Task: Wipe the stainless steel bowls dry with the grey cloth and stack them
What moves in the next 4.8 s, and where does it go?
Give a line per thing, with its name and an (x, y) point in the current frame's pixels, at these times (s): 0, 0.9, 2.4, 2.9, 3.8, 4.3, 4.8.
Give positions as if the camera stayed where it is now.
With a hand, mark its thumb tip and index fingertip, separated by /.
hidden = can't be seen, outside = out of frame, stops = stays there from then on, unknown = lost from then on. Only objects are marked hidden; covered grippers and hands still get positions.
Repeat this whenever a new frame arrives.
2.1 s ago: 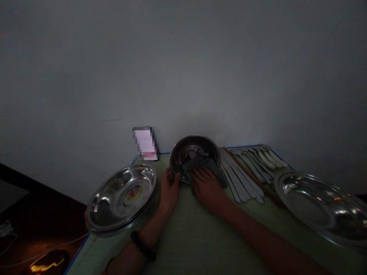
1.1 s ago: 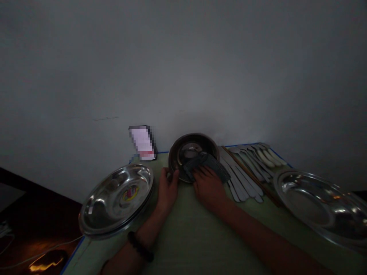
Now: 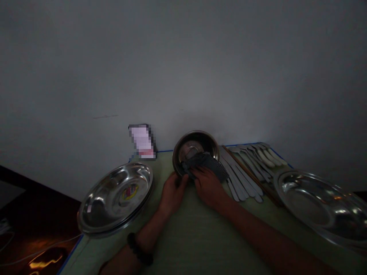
small stainless steel bowl: (196, 155) (196, 156) (196, 156) (198, 155) (191, 161) (193, 167) (196, 171)
grey cloth: (205, 165) (208, 164) (208, 165) (204, 167) (205, 162) (183, 169) (191, 169)
left hand: (187, 173)/(187, 174) (184, 172)/(183, 175) (189, 175)/(190, 179) (185, 174)/(185, 174) (184, 181)/(176, 157) (168, 165)/(182, 160) (169, 164)/(186, 161)
right hand: (195, 178)/(188, 170) (196, 178)/(191, 168) (197, 178)/(190, 169) (195, 179)/(187, 169) (194, 172)/(194, 158) (179, 174)/(170, 159) (184, 179)/(179, 164)

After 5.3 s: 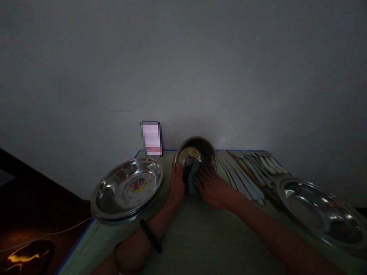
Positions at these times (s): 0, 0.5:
grey cloth: (194, 175) (196, 183)
left hand: (179, 161)/(183, 155) (174, 160)/(190, 160)
right hand: (196, 182)/(196, 172) (207, 194)/(191, 178)

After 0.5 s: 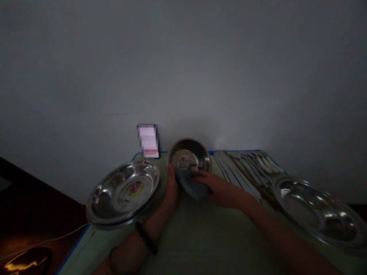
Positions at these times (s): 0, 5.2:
small stainless steel bowl: (189, 161) (202, 143)
grey cloth: (192, 184) (209, 140)
left hand: (170, 161)/(186, 161) (197, 149)/(181, 131)
right hand: (203, 195)/(188, 179) (207, 144)/(214, 139)

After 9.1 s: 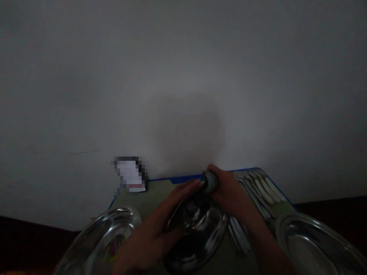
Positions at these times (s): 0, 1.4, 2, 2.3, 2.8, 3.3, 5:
small stainless steel bowl: (197, 227) (187, 178) (195, 191) (186, 183) (196, 223) (198, 185) (188, 205)
grey cloth: (210, 181) (214, 174) (223, 173) (211, 177) (210, 183) (219, 175) (268, 179)
right hand: (209, 187)/(209, 184) (209, 165)/(209, 159) (213, 168)/(213, 164) (205, 167)/(206, 159) (209, 185)/(210, 182) (212, 164)/(214, 159) (270, 165)/(231, 159)

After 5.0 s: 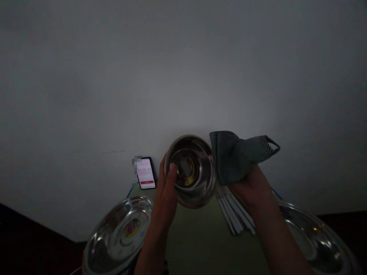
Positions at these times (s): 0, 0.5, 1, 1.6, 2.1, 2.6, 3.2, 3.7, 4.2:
small stainless steel bowl: (190, 171) hidden hidden (198, 176) (211, 184) (200, 176) (211, 189) (198, 180) (191, 200)
grey cloth: (236, 155) (216, 163) (201, 169) (187, 195) (208, 171) (186, 198) (206, 173) (187, 210) (193, 190)

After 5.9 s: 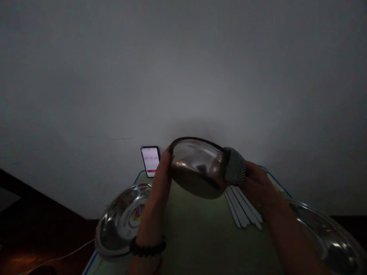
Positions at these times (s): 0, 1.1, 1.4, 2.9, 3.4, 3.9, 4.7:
small stainless steel bowl: (200, 167) (198, 171) (192, 160) (200, 170) (196, 157) (207, 166) (198, 148)
grey cloth: (234, 167) (202, 168) (218, 157) (198, 160) (221, 157) (209, 155) (217, 163)
right hand: (224, 173)/(220, 174) (205, 168)/(201, 151) (219, 162)/(216, 143) (187, 182)/(182, 163) (223, 158)/(228, 137) (202, 170)/(202, 150) (205, 173)/(229, 151)

